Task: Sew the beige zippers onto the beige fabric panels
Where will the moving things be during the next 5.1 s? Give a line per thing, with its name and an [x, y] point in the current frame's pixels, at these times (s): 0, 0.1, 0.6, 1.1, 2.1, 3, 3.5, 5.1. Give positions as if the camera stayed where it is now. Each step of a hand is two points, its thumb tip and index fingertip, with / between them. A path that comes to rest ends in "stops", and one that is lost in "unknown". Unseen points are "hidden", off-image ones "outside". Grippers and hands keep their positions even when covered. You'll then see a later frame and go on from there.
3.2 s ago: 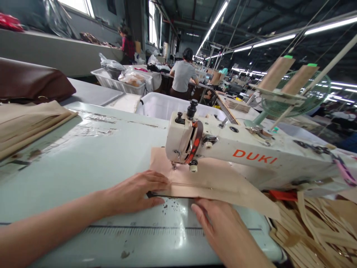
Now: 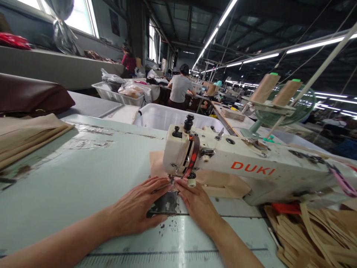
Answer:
beige fabric panel with attached zipper: [201, 181] [201, 182] [203, 182] [194, 265] outside outside outside [203, 224]
left hand: [164, 218]/[175, 187] [164, 218]/[176, 187] [167, 217]/[177, 186] outside outside outside outside [163, 252]/[175, 210]
right hand: [181, 194]/[172, 183] [181, 194]/[172, 183] [187, 187]/[183, 179] outside outside outside outside unknown

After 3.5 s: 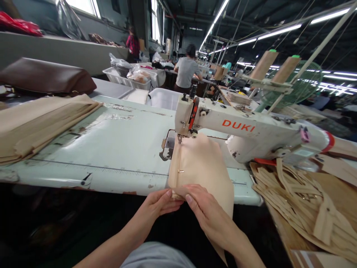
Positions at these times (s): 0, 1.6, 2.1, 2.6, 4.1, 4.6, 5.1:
beige fabric panel with attached zipper: [202, 179] [201, 163] [199, 159] [198, 158] [198, 164] [199, 155] [197, 152]
left hand: [174, 190]/[184, 194] [174, 175]/[182, 154] [176, 168]/[184, 150] [174, 162]/[184, 148] [171, 168]/[184, 162] [172, 161]/[185, 153] [174, 156]/[185, 150]

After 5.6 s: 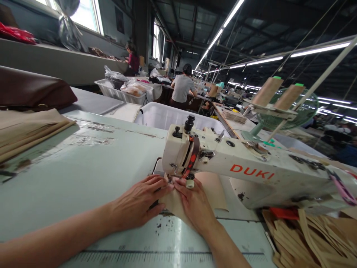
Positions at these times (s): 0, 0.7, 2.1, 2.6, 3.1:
beige fabric panel with attached zipper: [192, 194] [195, 193] [205, 225] [203, 224] [200, 231]
left hand: [163, 205]/[178, 190] [164, 207]/[178, 187] [161, 220]/[173, 190] [161, 218]/[175, 188] [161, 216]/[175, 188]
right hand: [182, 191]/[172, 183] [182, 190]/[175, 180] [172, 200]/[171, 183] stops

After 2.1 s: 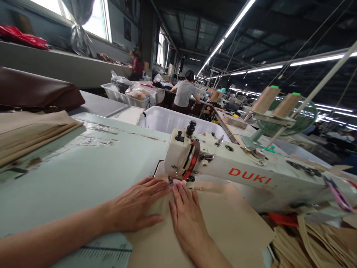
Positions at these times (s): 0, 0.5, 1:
beige fabric panel with attached zipper: [204, 227] [201, 226] [199, 233]

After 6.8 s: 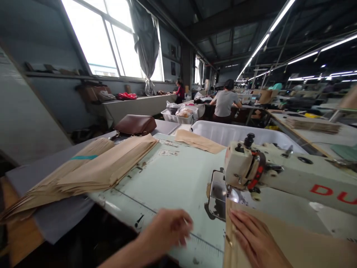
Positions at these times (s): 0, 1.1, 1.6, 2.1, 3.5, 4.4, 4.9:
rectangular beige fabric panel: [284, 242] [285, 244] [287, 249] outside outside outside outside
beige zipper: [229, 240] [229, 241] [229, 243] [229, 249] [232, 254] [237, 258] [240, 260]
slotted beige fabric panel: [109, 162] [120, 155] [110, 158] [131, 185] [208, 224] [199, 235] [215, 238]
left hand: [186, 221]/[182, 217] [127, 158]/[125, 154] [123, 153]/[120, 153] [157, 175]/[157, 180] [231, 213]/[236, 204] [237, 238]/[237, 243] [224, 232]/[229, 204]
right hand: [236, 233]/[229, 215] [234, 234]/[228, 215] [235, 233]/[229, 215] [237, 231]/[228, 214] [240, 244]/[231, 216] stops

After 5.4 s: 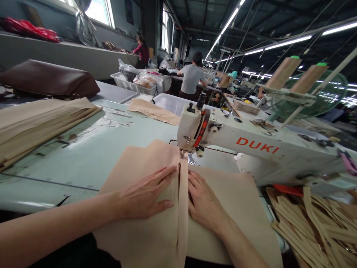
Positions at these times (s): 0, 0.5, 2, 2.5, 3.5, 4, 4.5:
rectangular beige fabric panel: [229, 217] [226, 216] [224, 191] [224, 186] [233, 210] [231, 211] [226, 210]
beige zipper: hidden hidden [182, 188] [182, 184] [182, 194] [182, 207] [179, 203]
slotted beige fabric panel: [142, 205] [142, 208] [149, 176] [150, 173] [140, 207] [139, 195] [134, 197]
left hand: [171, 200]/[179, 170] [171, 207]/[179, 172] [176, 190]/[184, 164] [176, 190]/[184, 165] [149, 251]/[173, 225] [164, 218]/[171, 205] [159, 228]/[174, 216]
right hand: [185, 194]/[178, 178] [185, 193]/[177, 177] [188, 171]/[183, 160] [189, 172]/[183, 159] [197, 253]/[188, 247] [186, 233]/[181, 231] [179, 241]/[171, 236]

